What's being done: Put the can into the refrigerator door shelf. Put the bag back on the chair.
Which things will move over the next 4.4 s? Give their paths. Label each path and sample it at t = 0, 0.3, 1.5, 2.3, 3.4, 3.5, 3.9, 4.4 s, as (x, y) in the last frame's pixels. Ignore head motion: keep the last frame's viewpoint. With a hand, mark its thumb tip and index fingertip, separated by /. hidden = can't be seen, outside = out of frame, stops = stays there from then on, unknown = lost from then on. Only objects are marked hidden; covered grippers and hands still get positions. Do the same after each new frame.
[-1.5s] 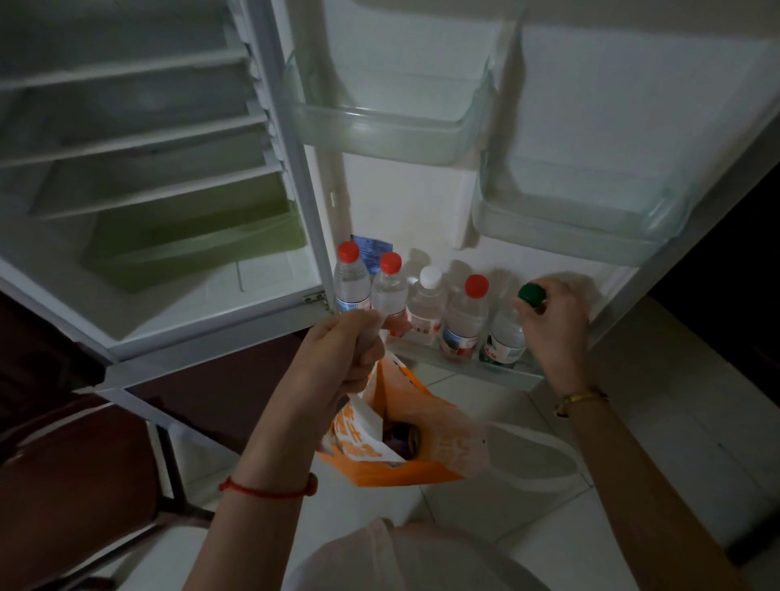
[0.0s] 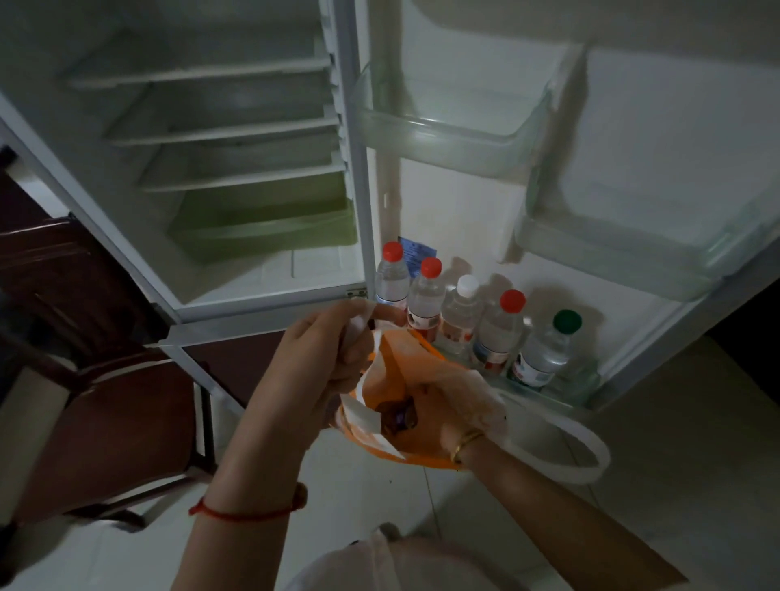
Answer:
blue Pepsi can: (399, 417) (415, 385) (452, 29) (443, 65) hidden hidden hidden hidden
orange and white tote bag: (408, 408) (383, 407) (398, 378) (377, 391) (272, 427) (253, 426) (169, 422) (120, 402)
left hand: (364, 306)/(394, 333) (349, 296)/(379, 299) (343, 252)/(374, 258) (297, 271)/(328, 277) (106, 338)/(135, 335) (67, 337)/(92, 334) outside/(14, 339) outside
right hand: (390, 437)/(407, 398) (414, 393)/(423, 352) (425, 80)/outside (432, 63)/(512, 15) (182, 308)/(184, 303) (147, 310)/(150, 304) (69, 313)/(78, 306) (43, 306)/(52, 296)

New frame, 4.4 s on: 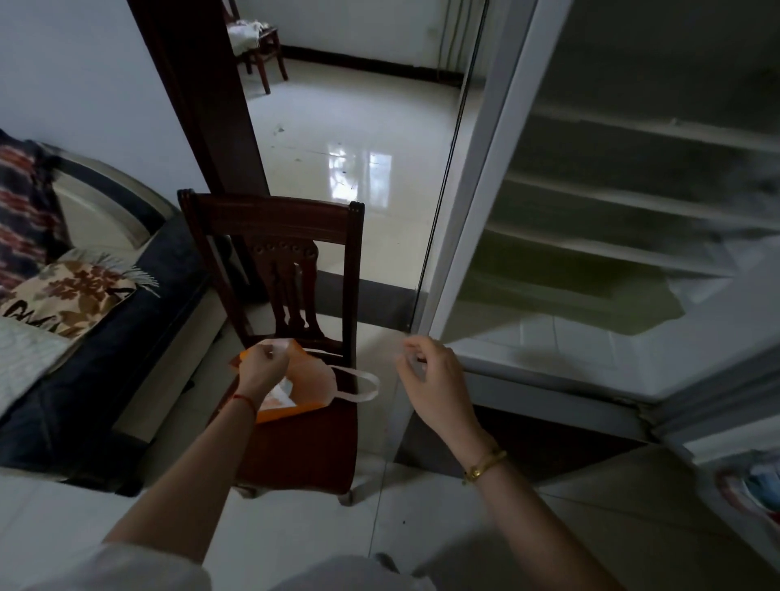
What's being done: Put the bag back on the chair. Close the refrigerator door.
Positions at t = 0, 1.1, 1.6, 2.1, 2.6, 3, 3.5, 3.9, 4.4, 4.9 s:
orange and white tote bag: (290, 384) (290, 358) stops
upper refrigerator door: (746, 475) (746, 475) (746, 475) (746, 475) (746, 475) (746, 475) outside outside outside outside
left hand: (284, 352)/(286, 359) (487, 381)/(482, 326) (774, 538)/outside outside unknown
right hand: (398, 357)/(399, 342) (585, 428)/(598, 393) outside unknown

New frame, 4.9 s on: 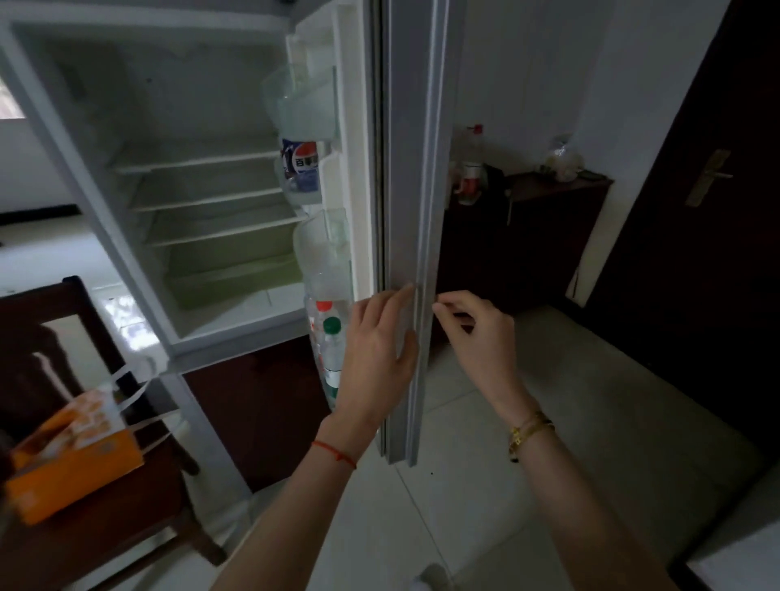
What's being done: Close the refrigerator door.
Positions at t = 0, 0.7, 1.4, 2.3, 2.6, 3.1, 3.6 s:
upper refrigerator door: (384, 219) (256, 214) (239, 179) (210, 162) (216, 163) (214, 168) (209, 167)
left hand: (407, 332)/(408, 287) (224, 329)/(200, 311) (90, 300)/(69, 284) (59, 238)/(47, 225) (64, 228)/(51, 220) (68, 222)/(39, 214) (61, 224)/(47, 217)
right hand: (437, 305)/(436, 302) (218, 324)/(221, 295) (105, 288)/(101, 239) (83, 253)/(75, 201) (87, 248)/(77, 196) (88, 249)/(81, 194) (85, 244)/(75, 192)

